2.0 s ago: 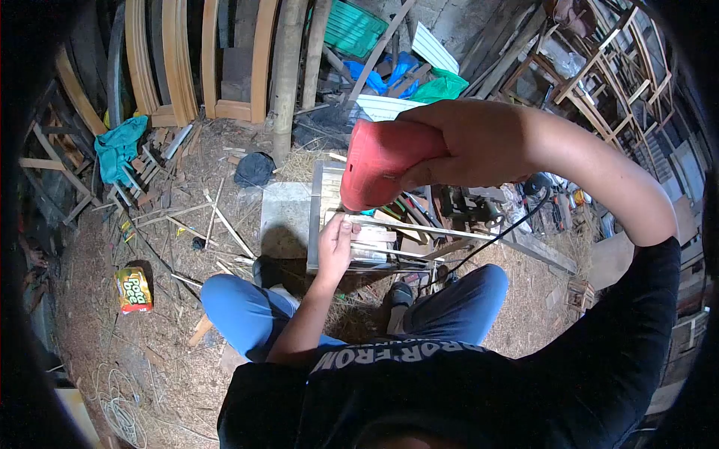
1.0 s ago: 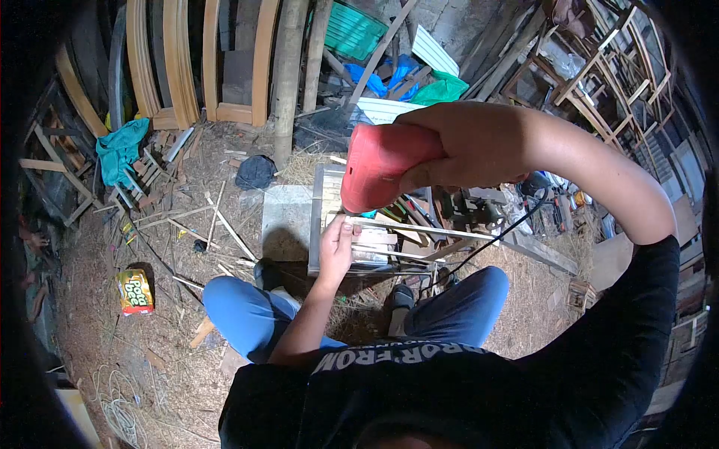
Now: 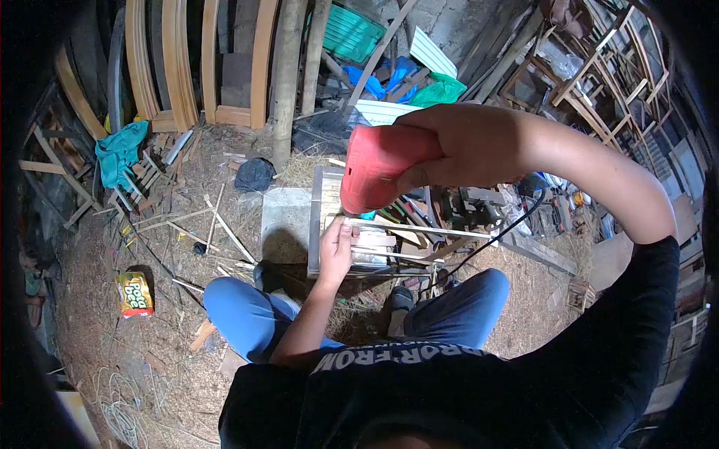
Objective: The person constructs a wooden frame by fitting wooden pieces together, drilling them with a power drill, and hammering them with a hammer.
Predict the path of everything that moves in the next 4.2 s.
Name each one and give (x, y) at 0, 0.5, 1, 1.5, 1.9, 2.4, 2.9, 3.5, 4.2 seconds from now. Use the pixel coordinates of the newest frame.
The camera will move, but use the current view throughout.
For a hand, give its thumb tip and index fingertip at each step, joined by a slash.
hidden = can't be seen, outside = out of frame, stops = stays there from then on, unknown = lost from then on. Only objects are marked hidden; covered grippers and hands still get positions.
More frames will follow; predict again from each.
red power drill: (385, 164) (386, 162) (395, 144) (454, 147) (431, 164) (418, 164) (414, 166) (407, 162) (382, 157)
right hand: (400, 199)/(392, 156) (404, 192)/(402, 150) (425, 170)/(417, 139) (485, 163)/(472, 133) (460, 186)/(454, 163) (445, 187)/(444, 165) (442, 187)/(440, 168) (429, 186)/(430, 165) (401, 181)/(407, 157)

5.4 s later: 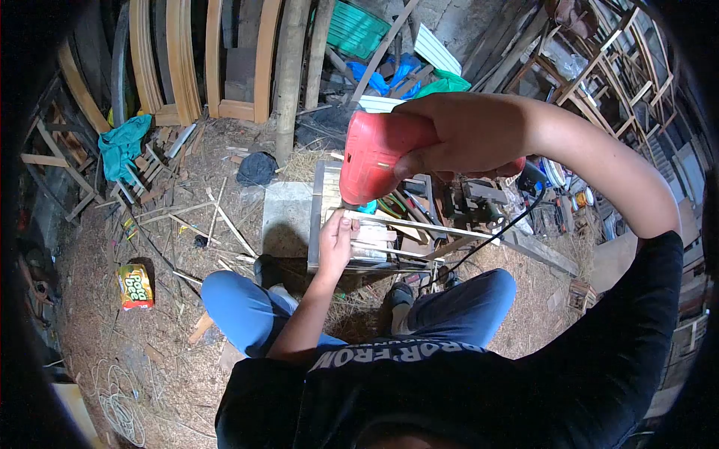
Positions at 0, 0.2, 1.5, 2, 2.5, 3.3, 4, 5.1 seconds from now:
red power drill: (382, 150) (381, 152) (420, 124) (540, 184) (483, 249) (454, 270) (450, 277) (450, 277)
light wooden frame: (400, 237) (400, 237) (405, 236) (415, 232) (452, 227) (448, 214) (440, 197) (437, 186)
left hand: (348, 216)/(355, 217) (347, 216)/(356, 217) (346, 216)/(353, 221) (346, 200)/(354, 212) (408, 195)/(408, 199) (411, 190)/(410, 192) (400, 186)/(401, 188) (396, 174)/(399, 174)
right hand: (402, 178)/(402, 150) (401, 178)/(405, 154) (464, 150)/(445, 134) (568, 202)/(558, 198) (500, 251)/(490, 248) (465, 268)/(459, 264) (446, 255)/(447, 256) (439, 241)/(439, 243)

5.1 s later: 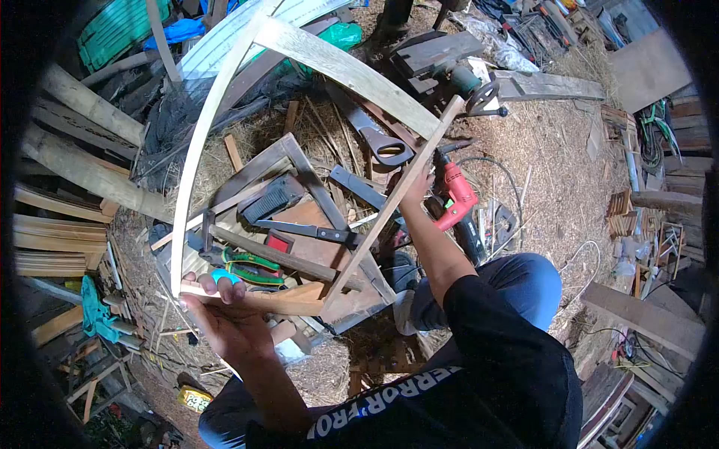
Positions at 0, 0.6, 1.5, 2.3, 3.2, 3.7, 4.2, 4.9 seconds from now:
light wooden frame: (298, 174) (267, 209) (228, 414) outside (262, 443) (257, 448) (254, 436) (258, 440)
left hand: (182, 302)/(192, 276) (167, 351)/(174, 323) (175, 437)/(176, 422) (181, 441)/(187, 429) (200, 427)/(206, 420) (200, 433)/(208, 424) (199, 422)/(206, 413) (200, 425)/(204, 416)
right hand: (404, 172)/(405, 171) (394, 174)/(400, 175) (394, 206)/(399, 208) outside outside outside outside outside

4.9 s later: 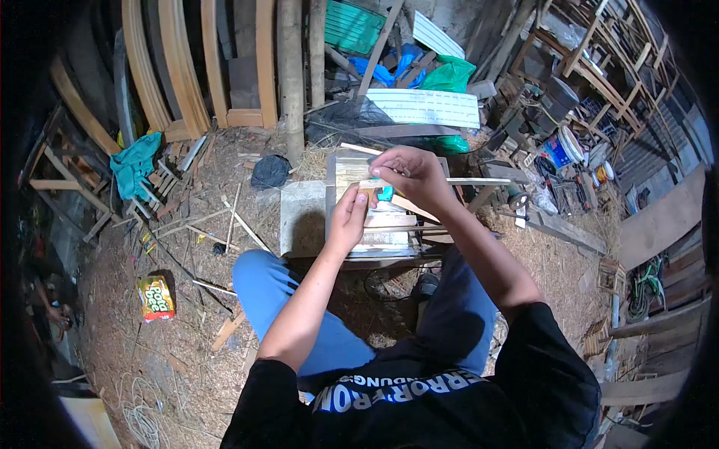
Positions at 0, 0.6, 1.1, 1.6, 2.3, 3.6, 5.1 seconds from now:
light wooden frame: (429, 202) (485, 168) (476, 155) (470, 161) (468, 156) (429, 188) (421, 196)
left hand: (363, 194)/(374, 192) (435, 148)/(437, 147) (455, 143)/(451, 140) (448, 144)/(444, 142) (443, 141)/(440, 138) (360, 170)/(361, 164) (354, 177)/(356, 173)
right hand: (378, 172)/(376, 168) (528, 200)/(528, 198) (469, 230)/(470, 229) (453, 236)/(452, 234) (461, 228)/(462, 227) (469, 158)/(471, 156) (366, 167)/(365, 163)

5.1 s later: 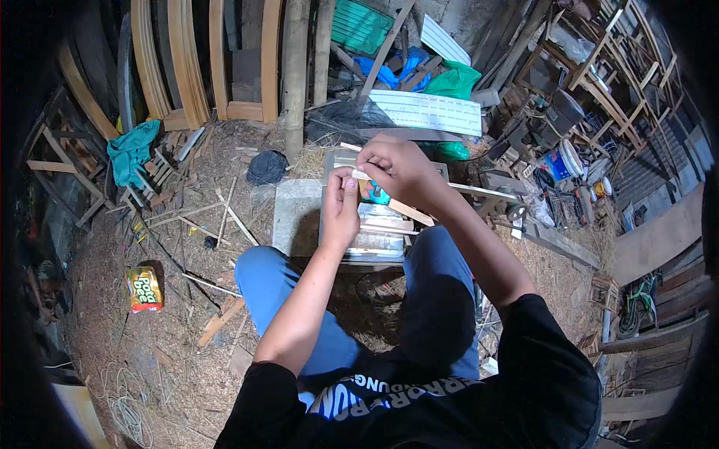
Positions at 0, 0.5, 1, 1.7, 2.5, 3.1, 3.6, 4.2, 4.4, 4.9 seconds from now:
light wooden frame: (421, 202) (414, 194) (419, 192) (401, 163) (413, 168) (419, 197) (427, 207) (426, 211) stops
wooden-handled hammer: (417, 192) (417, 192) (417, 192) (417, 192) (441, 182) (511, 159) (452, 170) (424, 187) (412, 202) (415, 201)
left hand: (353, 178)/(355, 174) (344, 178)/(348, 172) (347, 177)/(352, 174) (329, 159)/(329, 152) (326, 163)/(326, 155) (347, 178)/(358, 174) (368, 188)/(368, 177) (363, 188)/(362, 179) stops
right hand: (366, 169)/(365, 165) (359, 171)/(354, 166) (373, 172)/(363, 161) (449, 199)/(453, 198) (456, 207)/(460, 203) (520, 192)/(516, 195) (490, 223)/(479, 235) (469, 237)/(458, 252) (464, 247)/(458, 263) (463, 245)/(461, 260)

